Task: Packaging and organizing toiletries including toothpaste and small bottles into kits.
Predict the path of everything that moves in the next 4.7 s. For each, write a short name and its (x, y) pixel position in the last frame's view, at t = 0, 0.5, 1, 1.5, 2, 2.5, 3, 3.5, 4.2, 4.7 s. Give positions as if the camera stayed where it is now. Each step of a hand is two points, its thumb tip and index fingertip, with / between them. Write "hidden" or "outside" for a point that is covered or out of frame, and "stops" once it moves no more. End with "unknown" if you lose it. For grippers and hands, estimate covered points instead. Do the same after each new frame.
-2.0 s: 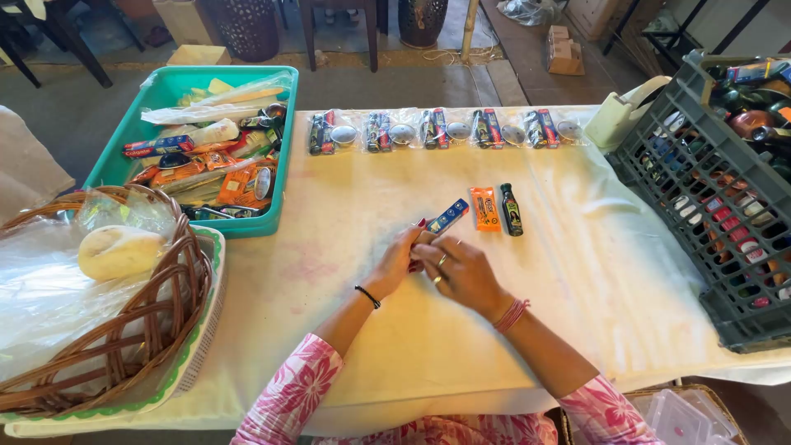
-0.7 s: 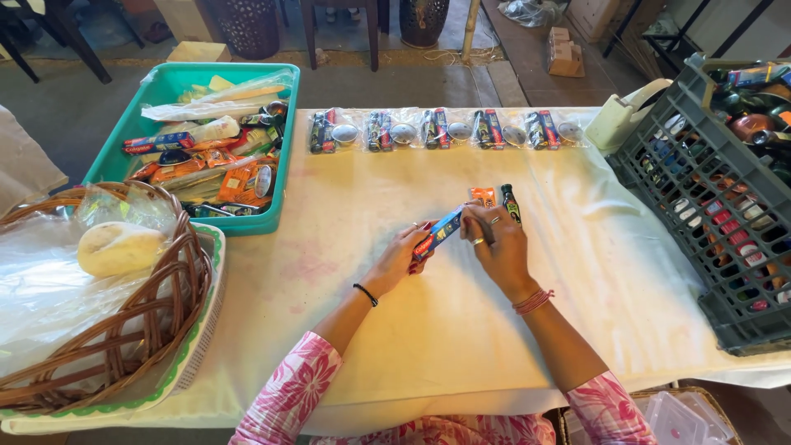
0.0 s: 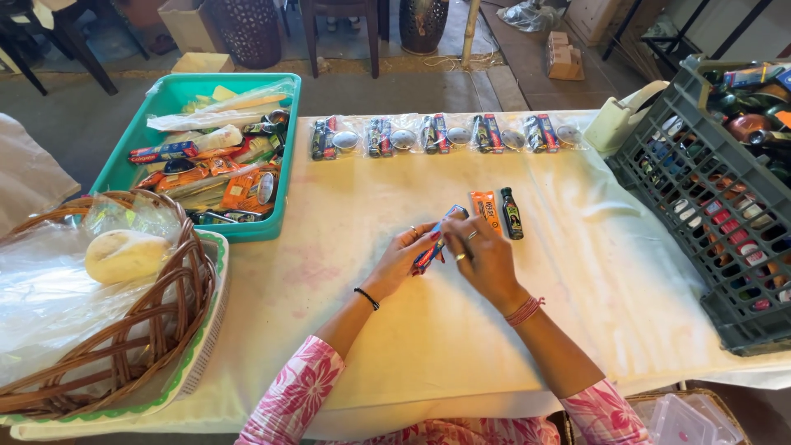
blue toothpaste box: (439, 239) (444, 252) (440, 239) (421, 223) (415, 223) (411, 220) (427, 217) (402, 207) (397, 214) (436, 220)
brown wiping cloth: (455, 235) (467, 234) (475, 228) (457, 236) (414, 232) (404, 231) (416, 231) (408, 226) (413, 235) (449, 230)
left hand: (433, 236)/(445, 229) (450, 254)/(456, 242) (438, 239)/(443, 229) (428, 231)/(418, 214) (395, 215)/(411, 213) (379, 206)/(413, 215) (399, 212)/(431, 209) (375, 206)/(410, 205) (402, 220)/(403, 216) (434, 239)/(432, 220)
right hand: (453, 235)/(449, 221) (467, 223)/(460, 218) (488, 210)/(478, 214) (459, 229)/(454, 228) (427, 255)/(420, 242) (422, 263)/(401, 239) (428, 253)/(416, 240) (415, 258)/(402, 236) (418, 252)/(411, 242) (453, 219)/(453, 197)

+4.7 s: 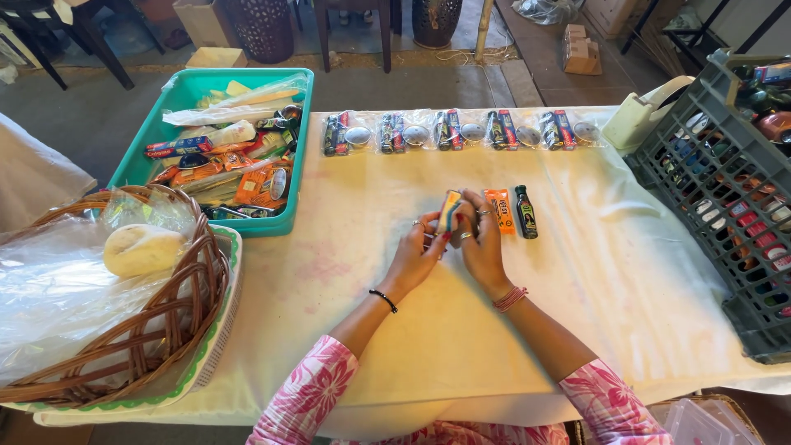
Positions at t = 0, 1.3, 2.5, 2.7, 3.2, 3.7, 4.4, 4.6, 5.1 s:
blue toothpaste box: (447, 216) (434, 213) (424, 209) (420, 211) (420, 211) (420, 211) (420, 211) (420, 211) (434, 214)
brown wiping cloth: (461, 226) (444, 235) (432, 256) (419, 270) (447, 268) (524, 276) (555, 251) stops
left hand: (446, 235)/(443, 216) (427, 223)/(423, 224) (419, 230)/(419, 221) (415, 220)/(422, 217) (398, 215)/(396, 196) (57, 271)/(32, 223) (48, 246)/outside (47, 254)/(22, 249) (33, 200)/(24, 206)
right hand: (465, 215)/(466, 193) (451, 220)/(443, 225) (424, 266)/(424, 254) (422, 266)/(420, 258) (450, 245)/(442, 245) (512, 266)/(515, 268) (435, 236)/(452, 194) (426, 247)/(426, 211) (443, 237)/(438, 217)

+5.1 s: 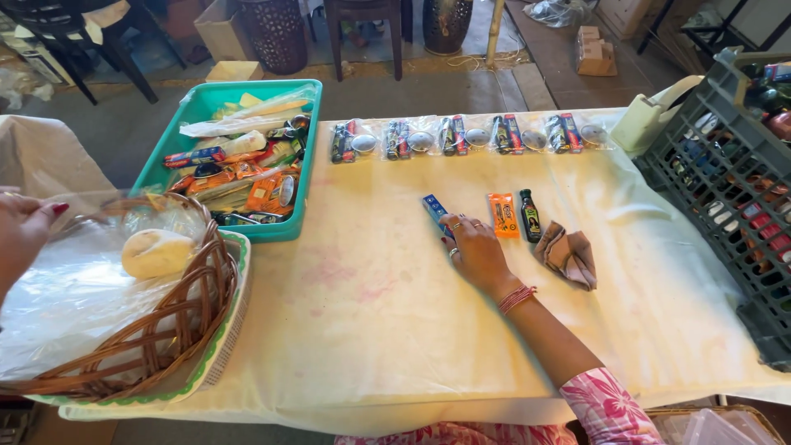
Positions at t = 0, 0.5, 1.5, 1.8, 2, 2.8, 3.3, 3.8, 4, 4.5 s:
small clear plastic bag: (80, 213) (408, 179) (442, 202) (446, 204) (448, 205) (436, 222) (429, 212) (440, 282) (444, 282) (437, 279)
left hand: (59, 208)/(51, 214) (366, 178)/(368, 176) (414, 214)/(412, 223) (411, 223)/(410, 226) (414, 225)/(410, 227) (398, 247)/(411, 232) (399, 219)/(403, 218) (421, 245)/(429, 252) (419, 238)/(423, 245) (425, 245)/(415, 245)
right hand: (450, 241)/(445, 221) (449, 245)/(443, 221) (474, 224)/(471, 224) (474, 223)/(467, 223) (475, 223)/(469, 226) (483, 233)/(475, 222) (472, 227)/(465, 226) (463, 238)/(460, 235) (465, 235)/(463, 235) (526, 225)/(534, 191)

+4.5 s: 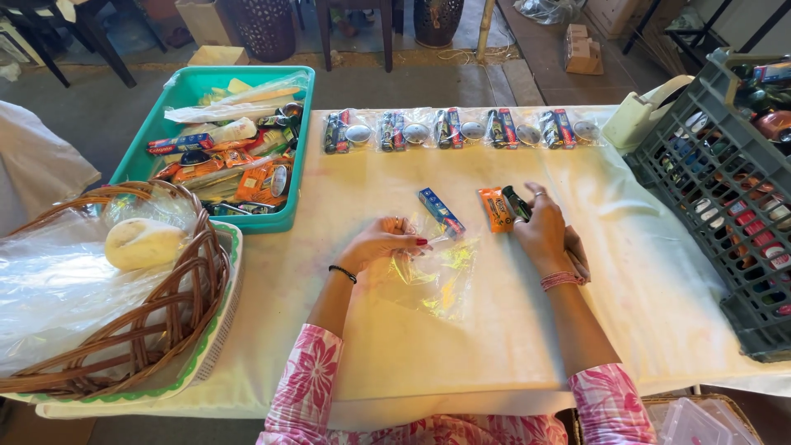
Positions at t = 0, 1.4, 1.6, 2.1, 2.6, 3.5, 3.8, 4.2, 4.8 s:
small dark green bottle: (518, 206) (455, 228) (446, 233) (417, 255) (423, 264) (457, 217) (459, 217) (458, 214) (430, 216)
small clear plastic bag: (433, 272) (432, 267) (431, 273) (429, 269) (440, 269) (467, 229) (467, 228) (466, 226) (451, 234)
left hand: (421, 238)/(410, 237) (439, 242)/(443, 249) (441, 244)/(442, 252) (437, 239)/(442, 238) (443, 237)/(445, 219) (440, 256)/(444, 218) (442, 238)/(455, 224) (431, 229)/(454, 219) (429, 229)/(435, 219)
right hand: (520, 218)/(528, 184) (465, 223)/(474, 200) (459, 225)/(467, 207) (448, 244)/(441, 219) (453, 239)/(446, 230) (496, 201)/(493, 204) (497, 201)/(500, 205) (498, 199)/(501, 206) (485, 212)/(477, 208)

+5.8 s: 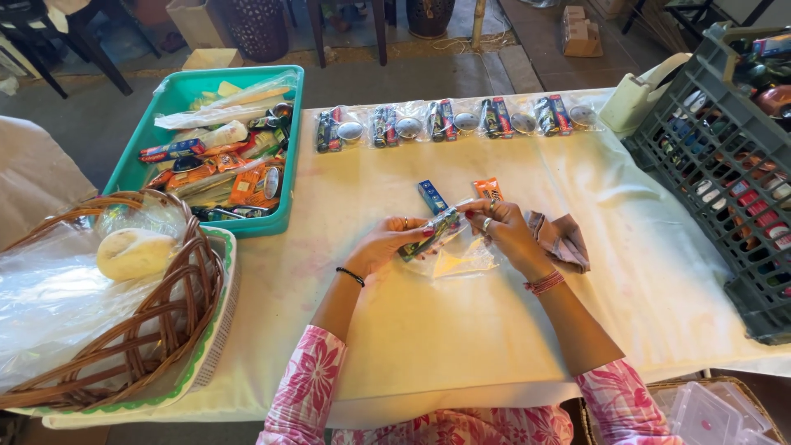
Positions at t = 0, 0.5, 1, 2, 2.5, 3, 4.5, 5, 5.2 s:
blue toothpaste box: (436, 201) (444, 212) (486, 175) (509, 176) (505, 184) (492, 195) (437, 238) (428, 248) (430, 249)
small dark green bottle: (426, 239) (396, 222) (404, 229) (407, 234) (411, 235) (410, 234) (411, 240) (411, 246) (414, 246)
small clear plastic bag: (450, 245) (425, 228) (431, 233) (435, 237) (439, 245) (439, 238) (436, 247) stops
left hand: (427, 232)/(437, 231) (397, 211)/(408, 210) (414, 226)/(418, 217) (422, 231)/(425, 224) (426, 240)/(427, 227) (425, 233)/(426, 224) (424, 224)/(429, 224) (437, 237)/(439, 237) (435, 231)/(436, 233)
right hand: (470, 217)/(458, 210) (444, 238)/(469, 237) (516, 192)/(513, 180) (523, 182)/(512, 178) (498, 197)/(502, 172) (488, 212)/(487, 183) (451, 226)/(454, 208) (498, 185)/(493, 183) (490, 211)/(506, 197)

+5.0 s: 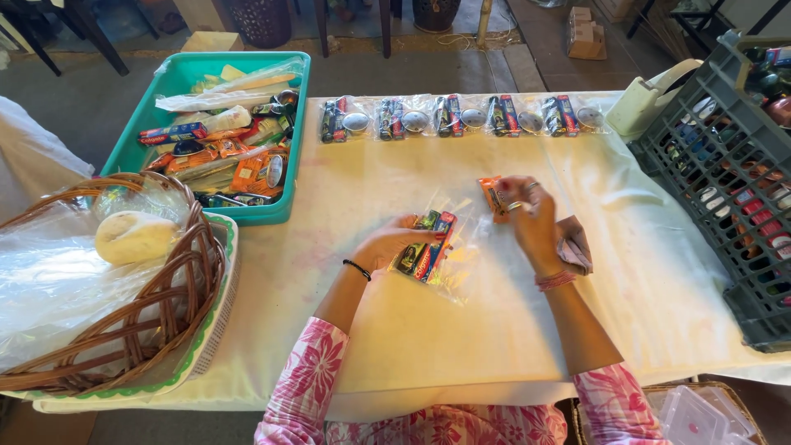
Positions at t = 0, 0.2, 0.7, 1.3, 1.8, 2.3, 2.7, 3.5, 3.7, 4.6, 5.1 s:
blue toothpaste box: (434, 247) (436, 248) (437, 248) (437, 251) (433, 249) (433, 250) (432, 251) (433, 248) (432, 249) (433, 219) (439, 221)
small dark green bottle: (415, 245) (419, 244) (419, 243) (419, 246) (415, 244) (415, 244) (415, 245) (415, 245) (415, 245) (416, 218) (421, 221)
orange sachet: (493, 199) (498, 198) (512, 192) (489, 202) (467, 232) (467, 244) (463, 250) (462, 242) (458, 249) (453, 230) (461, 229)
small clear plastic bag: (441, 250) (446, 250) (447, 248) (447, 251) (442, 249) (444, 250) (441, 252) (441, 248) (440, 250) (438, 220) (443, 220)
left hand: (442, 236)/(444, 236) (441, 230)/(441, 232) (443, 236)/(445, 227) (444, 241)/(445, 228) (437, 235)/(442, 225) (438, 232)/(444, 226) (437, 229)/(442, 225) (436, 238)/(442, 223) (436, 242)/(441, 224) (404, 187)/(416, 185) (415, 192)/(422, 189)
right hand: (506, 185)/(501, 184) (495, 211)/(512, 198) (531, 184)/(534, 173) (512, 198)/(516, 180) (489, 215)/(481, 208) (485, 214)/(482, 213) (471, 237)/(475, 227) (472, 226)/(471, 227) (472, 231)/(473, 233) (485, 206)/(479, 202) (482, 209)/(475, 203)

